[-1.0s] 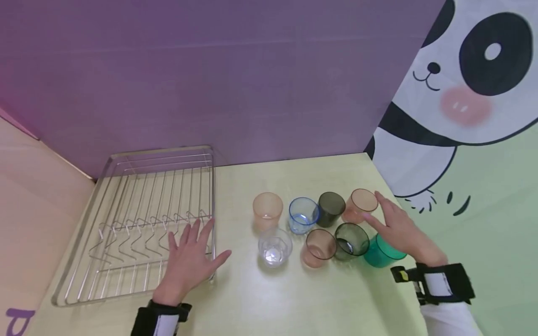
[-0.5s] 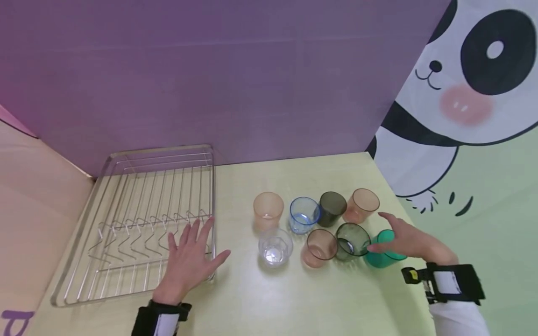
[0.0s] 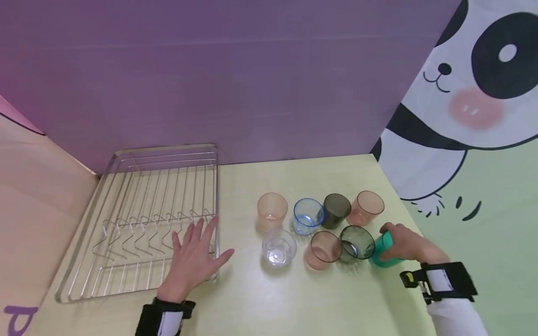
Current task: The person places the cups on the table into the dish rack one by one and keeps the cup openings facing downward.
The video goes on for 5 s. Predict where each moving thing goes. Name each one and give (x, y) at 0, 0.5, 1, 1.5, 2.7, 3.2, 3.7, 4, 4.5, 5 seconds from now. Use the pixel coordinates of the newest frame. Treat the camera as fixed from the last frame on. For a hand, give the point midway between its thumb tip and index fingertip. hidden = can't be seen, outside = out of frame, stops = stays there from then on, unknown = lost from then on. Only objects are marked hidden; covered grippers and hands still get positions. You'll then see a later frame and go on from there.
teal plastic cup: (385, 250) (385, 250) (391, 242) (409, 210) (364, 176) (337, 178) (314, 185) (306, 193) (288, 204) (277, 206)
left hand: (225, 232) (224, 230) (218, 224) (209, 217) (216, 195) (233, 192) (257, 198) (269, 200) (275, 202) (275, 203)
right hand: (381, 245) (381, 242) (388, 235) (410, 205) (367, 172) (339, 173) (317, 180) (309, 187) (291, 197) (280, 196)

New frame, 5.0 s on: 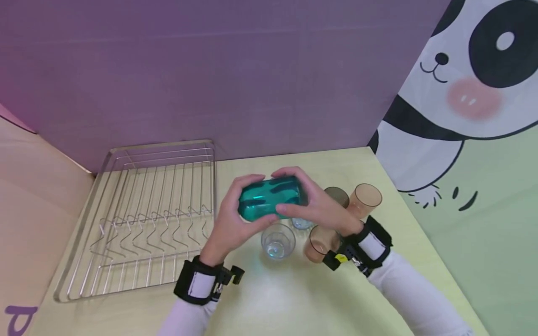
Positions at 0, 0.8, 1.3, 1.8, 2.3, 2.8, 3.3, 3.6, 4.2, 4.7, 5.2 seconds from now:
teal plastic cup: (270, 199) (260, 203) (237, 202) (203, 198) (190, 210) (182, 226) (185, 241) (189, 248) (194, 255) (197, 257) (196, 259)
left hand: (271, 197) (263, 201) (240, 202) (205, 199) (193, 209) (186, 225) (193, 240) (197, 247) (202, 255) stops
right hand: (276, 190) (271, 193) (290, 181) (305, 174) (325, 168) (341, 165) (347, 166) (349, 166) (351, 166) stops

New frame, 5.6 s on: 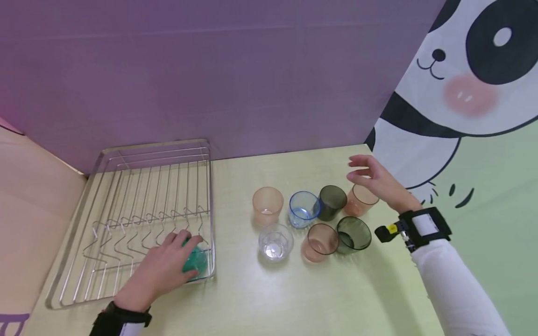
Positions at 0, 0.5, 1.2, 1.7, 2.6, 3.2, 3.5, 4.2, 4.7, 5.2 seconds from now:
pink translucent cup: (361, 201) (361, 201) (361, 201) (361, 201) (358, 203) (356, 203) (356, 203) (352, 184) (340, 167) (327, 161)
left hand: (202, 256) (204, 252) (208, 242) (209, 238) (206, 226) (208, 211) (206, 200) (205, 193) (216, 184) (228, 175)
right hand: (350, 167) (352, 165) (348, 173) (352, 179) (350, 189) (350, 191) (350, 193) (351, 174) (342, 159) (333, 153)

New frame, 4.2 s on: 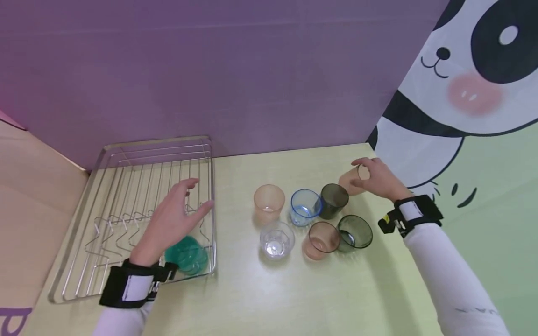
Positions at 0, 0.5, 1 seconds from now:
pink translucent cup: (354, 181) (343, 164) (331, 159)
left hand: (206, 190) (217, 181) (229, 171)
right hand: (352, 173) (344, 158) (335, 152)

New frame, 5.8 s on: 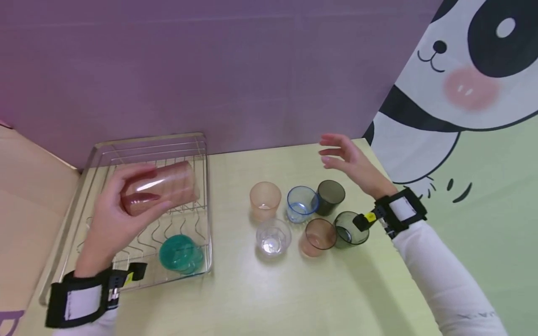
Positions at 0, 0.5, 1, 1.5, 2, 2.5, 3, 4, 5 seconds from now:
pink translucent cup: (160, 189) (126, 208) (120, 219) (122, 233) (132, 247) (135, 258) (138, 262) (143, 265) (143, 265)
left hand: (161, 187) (127, 206) (124, 215) (128, 228) (138, 244) (140, 255) (146, 258) (152, 259) (152, 258)
right hand: (324, 148) (328, 145) (330, 146) (332, 147) (336, 151) (337, 153) stops

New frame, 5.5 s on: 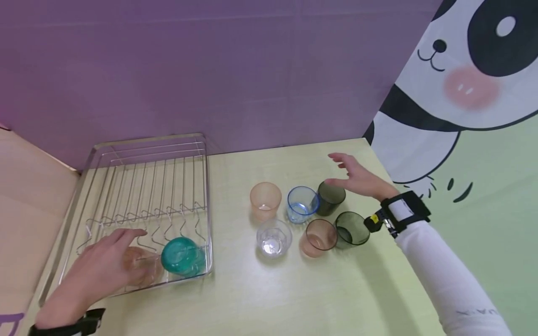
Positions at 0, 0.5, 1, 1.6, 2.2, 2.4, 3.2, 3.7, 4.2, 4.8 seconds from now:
dark gray cup: (330, 197) (330, 197) (330, 197) (330, 197) (325, 198) (325, 198) (325, 197) (328, 178) (330, 166) (322, 159)
left hand: (154, 251) (168, 235) (178, 219) (188, 207) (200, 208) (206, 206) (213, 211) (204, 202) (201, 197) (209, 195)
right hand: (329, 167) (328, 169) (326, 174) (318, 186) (318, 196) (318, 196) (319, 195) (327, 173) (332, 160) (326, 152)

